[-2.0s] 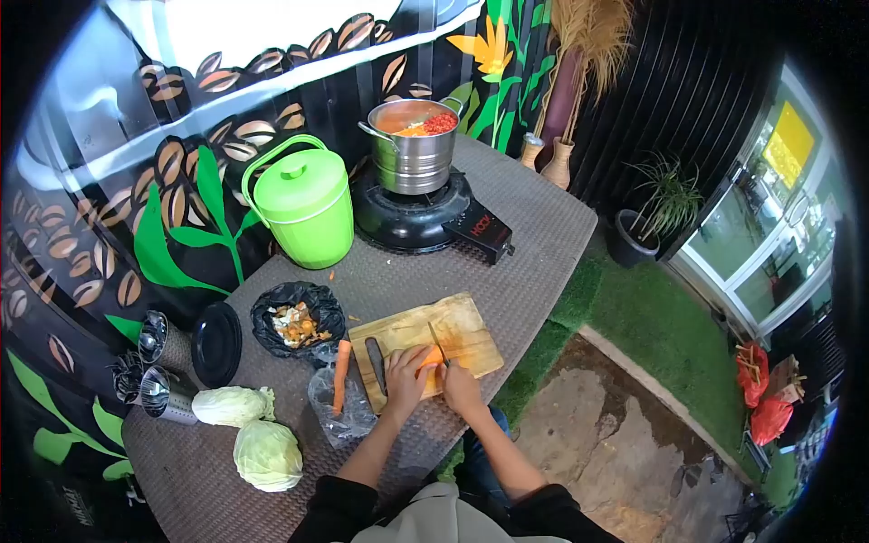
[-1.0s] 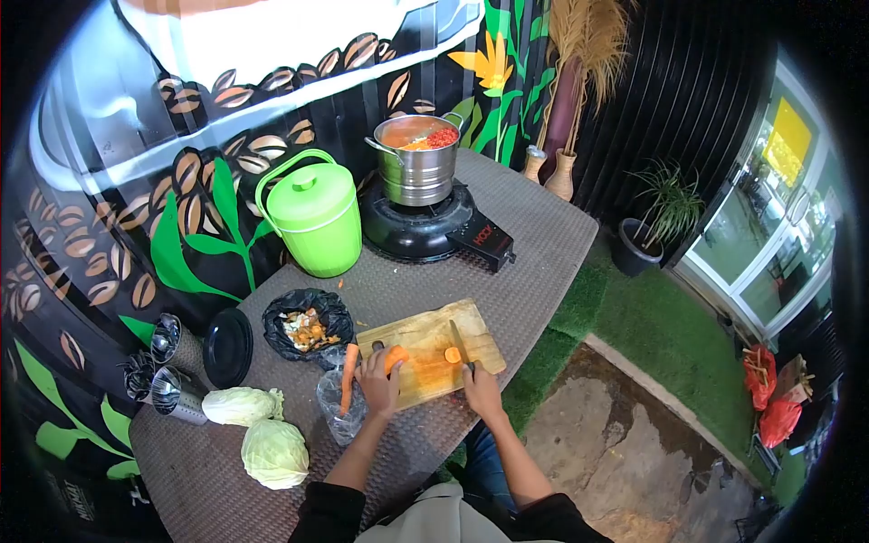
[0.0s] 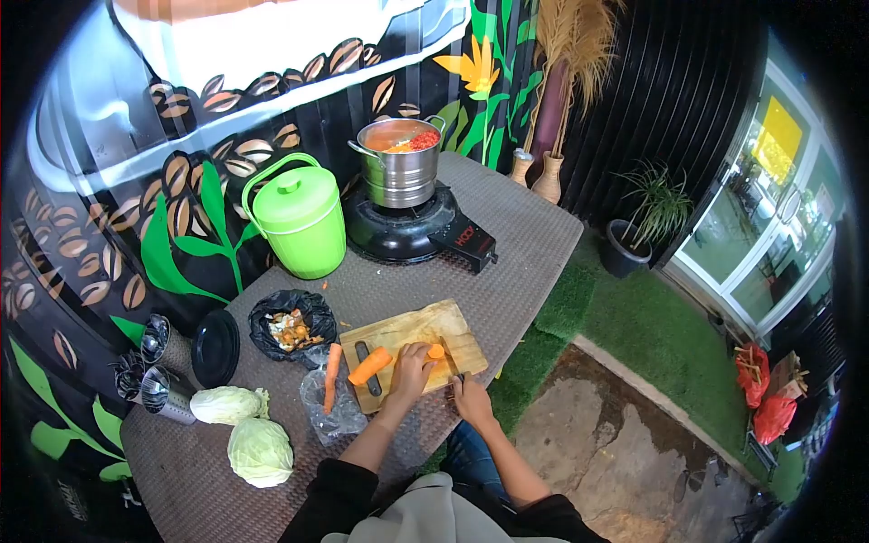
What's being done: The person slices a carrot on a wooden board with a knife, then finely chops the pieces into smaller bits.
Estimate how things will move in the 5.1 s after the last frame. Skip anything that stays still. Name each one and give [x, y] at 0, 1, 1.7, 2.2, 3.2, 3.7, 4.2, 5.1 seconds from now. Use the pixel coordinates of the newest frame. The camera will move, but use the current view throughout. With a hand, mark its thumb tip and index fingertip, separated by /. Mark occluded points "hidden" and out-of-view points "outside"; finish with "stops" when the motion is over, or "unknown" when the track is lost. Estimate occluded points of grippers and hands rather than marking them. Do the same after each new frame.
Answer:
right hand: [455, 377]/[463, 382] [449, 384]/[460, 385] [447, 375]/[458, 376] [443, 375]/[454, 377] stops

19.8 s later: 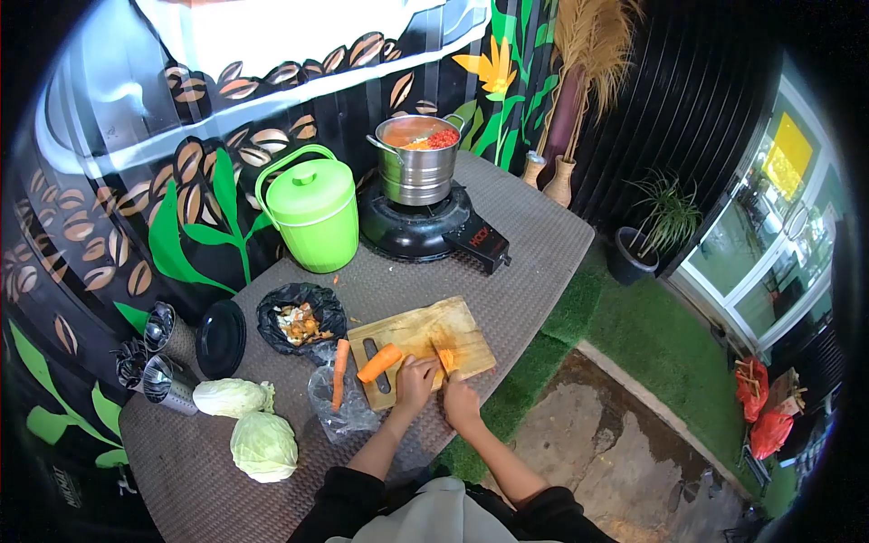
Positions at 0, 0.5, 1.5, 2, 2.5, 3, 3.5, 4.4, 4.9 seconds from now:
kitchen knife: [439, 357] [442, 356] [439, 356] [448, 368] [439, 363] [439, 353] [436, 356] [450, 358] [465, 353]
left hand: [437, 367]/[436, 361] [438, 366]/[436, 360] [437, 368]/[436, 363] [437, 368]/[435, 364] [436, 368]/[434, 362] [435, 368]/[434, 363] [434, 367]/[434, 363] [437, 368]/[434, 368] [438, 364]/[456, 356]
right hand: [442, 382]/[455, 383] [446, 376]/[456, 377] [442, 377]/[454, 379] [453, 387]/[464, 388] [445, 386]/[456, 388] [446, 373]/[458, 376] [441, 381]/[453, 384] [457, 377]/[469, 379] [472, 372]/[480, 377]

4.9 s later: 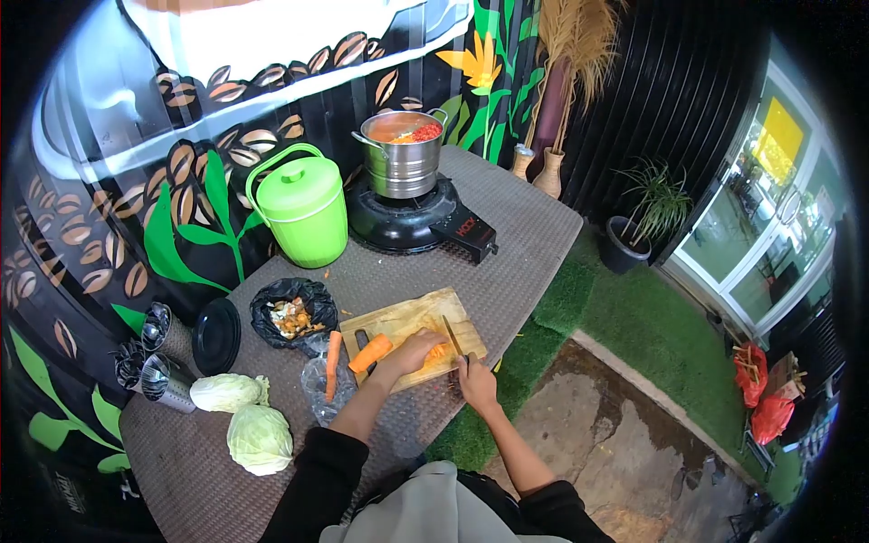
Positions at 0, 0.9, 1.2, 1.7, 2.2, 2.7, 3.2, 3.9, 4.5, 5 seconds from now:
kitchen knife: [454, 339] [448, 343] [442, 341] [435, 339] [432, 342] [431, 337] [431, 334] [428, 337] stops
left hand: [428, 351]/[445, 343] [432, 352]/[427, 337] [428, 354]/[425, 338] [426, 350]/[425, 339] [424, 349]/[426, 339] [423, 349]/[426, 340] [421, 348]/[426, 339] [422, 347]/[426, 342] stops
right hand: [461, 357]/[470, 363] [452, 362]/[462, 366] [447, 361]/[458, 366] [444, 356]/[455, 361] [439, 361]/[450, 368] [436, 355]/[447, 361] [436, 350]/[449, 351] [432, 357]/[442, 365] [432, 357]/[444, 358] [429, 364]/[440, 367]

